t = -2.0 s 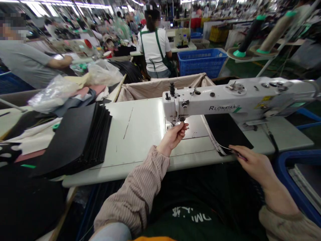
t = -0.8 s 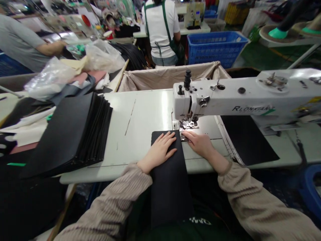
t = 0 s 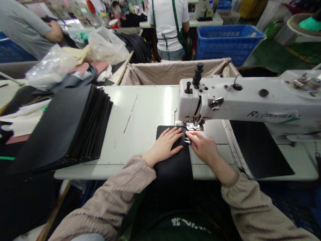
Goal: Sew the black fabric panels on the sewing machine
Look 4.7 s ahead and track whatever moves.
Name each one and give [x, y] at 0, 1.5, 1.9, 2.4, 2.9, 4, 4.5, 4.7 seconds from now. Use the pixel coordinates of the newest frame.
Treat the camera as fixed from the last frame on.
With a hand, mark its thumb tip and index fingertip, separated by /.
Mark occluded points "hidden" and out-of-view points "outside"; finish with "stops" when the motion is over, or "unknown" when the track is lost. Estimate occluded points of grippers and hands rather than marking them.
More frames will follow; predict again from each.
black fabric panel: [174, 164] [172, 146] [172, 137] [172, 126] [170, 118] [171, 104] stops
left hand: [183, 147]/[185, 134] [179, 145]/[185, 140] [179, 144]/[185, 139] [177, 143]/[185, 138] [178, 142]/[184, 137] [180, 136]/[183, 126] [180, 136]/[183, 126] [181, 134]/[179, 120]

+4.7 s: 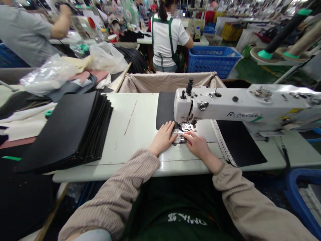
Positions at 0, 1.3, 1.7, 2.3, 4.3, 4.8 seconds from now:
black fabric panel: [167, 109] [160, 154] [162, 154] [162, 154] [64, 128] [64, 128]
small thread snips: hidden [211, 167] [202, 162] [195, 164] [250, 168] [242, 168]
left hand: [177, 134]/[175, 122] [195, 162]/[193, 162] [197, 165]/[196, 166] [133, 181]/[139, 173] [79, 141]/[86, 132] [195, 125]/[200, 127]
right hand: [187, 141]/[182, 134] [208, 169]/[210, 169] [202, 164]/[204, 165] [194, 169]/[190, 158] [245, 168]/[240, 159] [241, 168]/[234, 159]

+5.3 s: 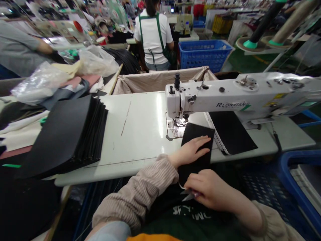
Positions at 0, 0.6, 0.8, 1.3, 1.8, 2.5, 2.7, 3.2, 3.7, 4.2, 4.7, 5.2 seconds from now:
black fabric panel: [195, 155] [162, 172] [166, 161] [169, 158] [169, 156] [168, 154] [166, 151] [165, 142] [164, 132] [163, 123] [162, 116] [161, 108]
small thread snips: [193, 193] [182, 145] [179, 136] stops
left hand: [208, 151]/[210, 140] [169, 149]/[171, 136] [173, 143]/[175, 132] unknown
right hand: [193, 196]/[187, 193] [180, 136]/[174, 129] stops

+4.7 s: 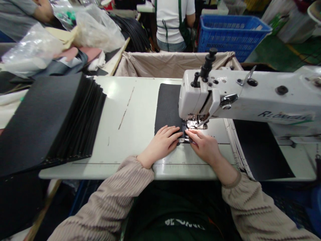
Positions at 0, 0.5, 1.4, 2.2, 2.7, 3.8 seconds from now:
black fabric panel: [171, 112] [170, 101] [170, 99] [171, 100] [144, 149] [165, 161]
small thread snips: [190, 140] [190, 140] [191, 139] [193, 139] [202, 140] [211, 178]
left hand: [178, 141]/[184, 134] [180, 138]/[181, 126] [180, 132]/[183, 124] [177, 125]/[176, 113] [130, 173]/[136, 166] [205, 178]/[203, 178]
right hand: [192, 142]/[186, 131] [193, 141]/[187, 131] [192, 141]/[187, 132] [193, 141]/[188, 132] [202, 142]/[197, 134] [210, 182]/[213, 182]

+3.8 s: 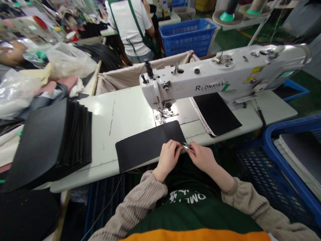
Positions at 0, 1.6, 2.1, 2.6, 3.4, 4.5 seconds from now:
black fabric panel: [149, 145] [75, 135] [35, 144] stops
black fabric panel: [216, 113] [216, 113] [216, 113] [216, 113] [215, 113] [155, 161]
small thread snips: [188, 147] [189, 130] [226, 133] [226, 133] [226, 134] hidden
left hand: [182, 147]/[181, 149] outside/[0, 152] [52, 163]/[54, 153] [151, 124]/[159, 124] [168, 108]/[173, 110] [156, 142]/[155, 129]
right hand: [187, 149]/[191, 150] [180, 131]/[178, 124] [219, 132]/[215, 120] unknown

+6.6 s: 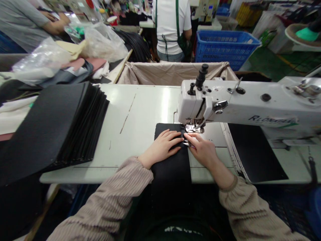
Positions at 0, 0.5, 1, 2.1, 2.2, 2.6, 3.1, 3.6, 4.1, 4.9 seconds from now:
black fabric panel: [172, 163] [170, 152] [170, 139] [170, 117] [170, 116] [170, 107] [170, 106] [170, 106] [167, 110] [169, 172]
small thread snips: [188, 144] [188, 144] [188, 143] [189, 144] [189, 144] [191, 144] [190, 143] [189, 143] [192, 143] [224, 172]
left hand: [180, 148]/[185, 140] [178, 145]/[184, 140] [178, 146]/[184, 140] [177, 144]/[183, 138] [177, 144]/[183, 138] [178, 139]/[181, 131] [180, 137]/[182, 129] [180, 136]/[183, 128] [174, 132]/[174, 122] [156, 174]/[155, 174]
right hand: [190, 144]/[185, 134] [190, 145]/[185, 135] [191, 144]/[185, 134] [191, 145]/[185, 135] [191, 145]/[185, 135] [191, 145]/[186, 135] [191, 145]/[186, 135] [191, 145]/[186, 135] [193, 145]/[188, 136] [222, 175]/[215, 163]

